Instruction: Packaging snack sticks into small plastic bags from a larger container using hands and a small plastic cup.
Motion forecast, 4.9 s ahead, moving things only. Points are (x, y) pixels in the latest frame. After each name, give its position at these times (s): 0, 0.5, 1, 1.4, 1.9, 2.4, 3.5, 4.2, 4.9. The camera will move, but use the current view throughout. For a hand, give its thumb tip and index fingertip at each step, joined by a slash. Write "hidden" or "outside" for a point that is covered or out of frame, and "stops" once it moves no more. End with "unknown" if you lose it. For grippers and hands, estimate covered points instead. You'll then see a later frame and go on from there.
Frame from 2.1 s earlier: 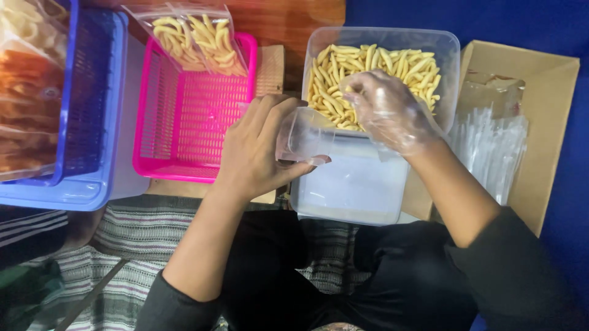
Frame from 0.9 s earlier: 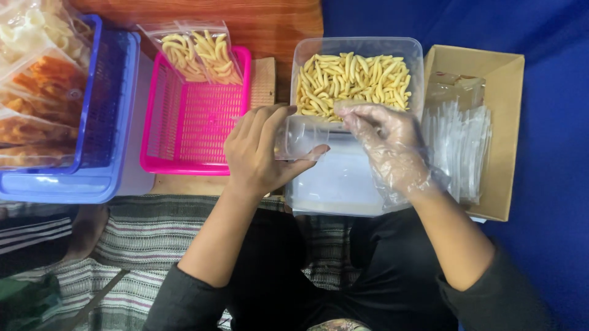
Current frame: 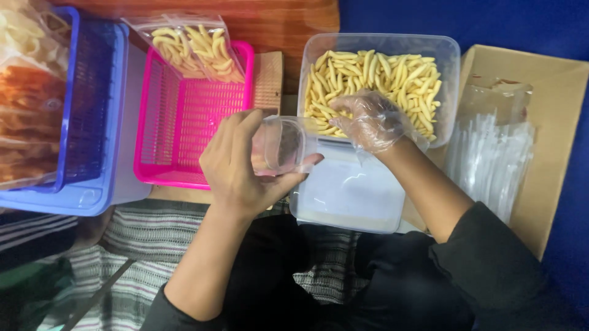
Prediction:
small clear zip bag: (279, 147) (295, 150) (303, 166) (317, 200) (298, 197) (287, 159) (276, 150) (285, 162) (301, 213)
yellow snack stick: hidden hidden (381, 159) (341, 205) hidden hidden hidden hidden hidden
small bunch of yellow snack sticks: hidden hidden hidden hidden hidden hidden hidden (344, 152) (349, 236)
left hand: (320, 159)/(265, 118) (332, 165)/(286, 119) (338, 175)/(289, 132) (353, 208)/(323, 167) (320, 199)/(290, 167) (307, 161)/(276, 131) (309, 153)/(264, 122) (311, 169)/(277, 127) (337, 238)/(308, 183)
right hand: (333, 120)/(334, 106) (340, 118)/(342, 115) (407, 166)/(410, 151) (366, 201)/(358, 195) (359, 182)/(357, 171) (363, 169)/(353, 160) (347, 105)/(341, 103) (354, 162)/(352, 149) (332, 241)/(351, 237)

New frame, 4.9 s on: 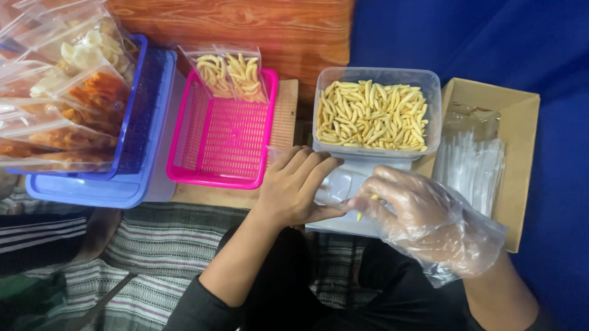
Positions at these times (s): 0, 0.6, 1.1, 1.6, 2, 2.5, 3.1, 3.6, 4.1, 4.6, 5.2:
small clear zip bag: (329, 184) (338, 174) (327, 170) (323, 154) (321, 144) (320, 148) (319, 152) (309, 154) (311, 151) (318, 157) (334, 173)
small bunch of yellow snack sticks: (367, 203) (352, 174) hidden hidden hidden hidden hidden hidden hidden hidden hidden
small bunch of yellow snack sticks: hidden hidden hidden hidden hidden hidden (367, 116) (376, 125) (383, 111) (359, 141) (373, 166)
left hand: (358, 204)/(336, 161) (367, 190)/(342, 148) (355, 183)/(328, 145) (348, 165)/(314, 131) (342, 156)/(309, 124) (342, 159)/(308, 126) (341, 163)/(310, 128) (328, 166)/(302, 129) (328, 164)/(302, 127) (341, 168)/(313, 131) (362, 182)/(331, 146)
right hand: (355, 205)/(368, 207) (365, 178)/(357, 163) (378, 154)/(368, 147) (353, 136)/(351, 125) (347, 142)/(346, 136) (350, 136)/(349, 138) (365, 124)/(356, 119) (375, 131)/(365, 120) (379, 115)/(373, 109) (365, 140)/(352, 128) (370, 169)/(357, 154)

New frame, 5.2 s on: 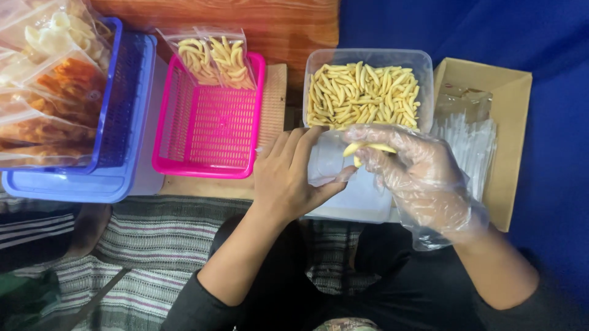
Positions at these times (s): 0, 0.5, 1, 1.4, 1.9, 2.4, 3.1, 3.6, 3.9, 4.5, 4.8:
small clear zip bag: (325, 158) (333, 173) (331, 176) (324, 176) (342, 147) (339, 152) (349, 165) (348, 174) (345, 174) (367, 203) (341, 185)
small bunch of yellow snack sticks: (364, 150) (345, 174) (344, 179) hidden hidden hidden hidden hidden hidden hidden hidden
left hand: (354, 167)/(321, 130) (359, 190)/(324, 144) (359, 182)/(323, 145) (357, 201)/(321, 145) (324, 180)/(313, 156) (328, 186)/(317, 159) (327, 174)/(332, 166) (339, 187)/(340, 180) (345, 201)/(344, 179) (360, 224)/(355, 188) (335, 186)/(339, 184)
right hand: (362, 153)/(349, 137) (355, 174)/(345, 145) (354, 182)/(350, 160) (340, 189)/(336, 182) (388, 148)/(379, 153) (386, 152)/(377, 154) (386, 178)/(386, 178) (377, 196)/(357, 181) (381, 180)/(370, 166) (370, 209)/(384, 206) (353, 190)/(369, 132)

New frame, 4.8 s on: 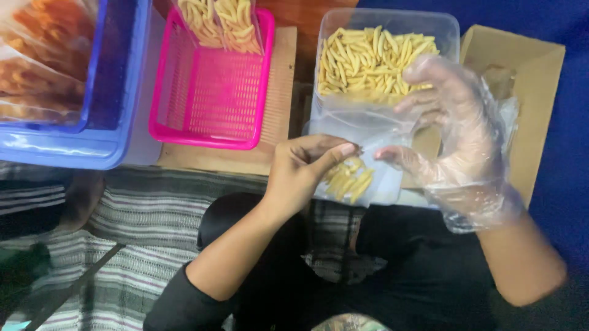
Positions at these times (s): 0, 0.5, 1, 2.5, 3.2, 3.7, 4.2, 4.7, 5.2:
small clear zip bag: (359, 149) (354, 128) (347, 121) (345, 103) (355, 115) (359, 121) (356, 127) (353, 120) (365, 135)
left hand: (353, 150)/(357, 149) (357, 146)/(345, 133) (340, 128)/(344, 130) (342, 150)/(339, 133) (346, 149)/(345, 139) (344, 146)/(349, 140) (348, 148)/(342, 141) (339, 142)/(353, 133) (338, 141)/(346, 155)
right hand: (376, 152)/(401, 82) (367, 146)/(359, 137) (366, 125)/(356, 128) (354, 171)/(345, 139) (361, 166)/(348, 142) (359, 165)/(347, 149) (353, 158)/(339, 149) (366, 132)/(347, 117) (359, 146)/(355, 139)

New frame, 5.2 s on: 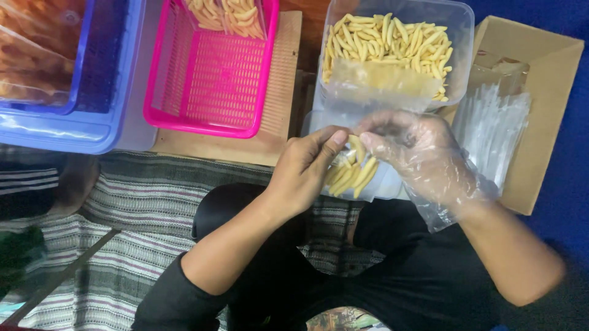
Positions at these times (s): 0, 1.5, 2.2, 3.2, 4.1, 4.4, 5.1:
small clear zip bag: (370, 131) (351, 117) (357, 124) (380, 95) (384, 94) (391, 108) (386, 126)
left hand: (342, 136)/(350, 151) (340, 129)/(345, 135) (349, 137)/(346, 140) (335, 131)/(330, 159) (332, 131)/(340, 141) (338, 139)/(340, 147) (345, 136)/(349, 146)
right hand: (363, 141)/(359, 134) (361, 154)/(354, 136) (364, 146)/(360, 120) (379, 122)/(374, 109) (377, 130)/(360, 128) (366, 125)/(365, 117) (365, 135)/(366, 104)

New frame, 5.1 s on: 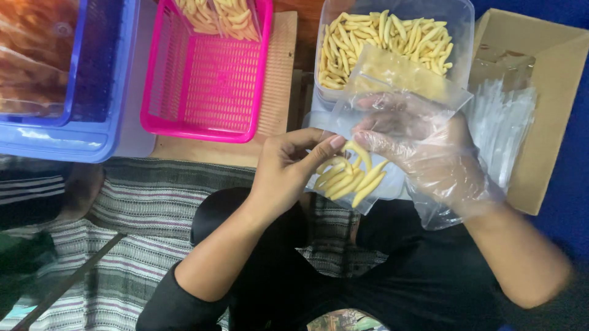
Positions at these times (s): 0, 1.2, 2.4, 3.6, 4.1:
small clear zip bag: (382, 131) (344, 114) (336, 96) stops
left hand: (340, 141)/(344, 151) (367, 140)/(331, 75) (355, 112)/(328, 66) (351, 116)/(323, 68) (350, 117)/(322, 69)
right hand: (359, 140)/(360, 107) (371, 139)/(348, 97) (382, 45)/(373, 23) (385, 72)/(384, 33) (377, 67)/(386, 45)

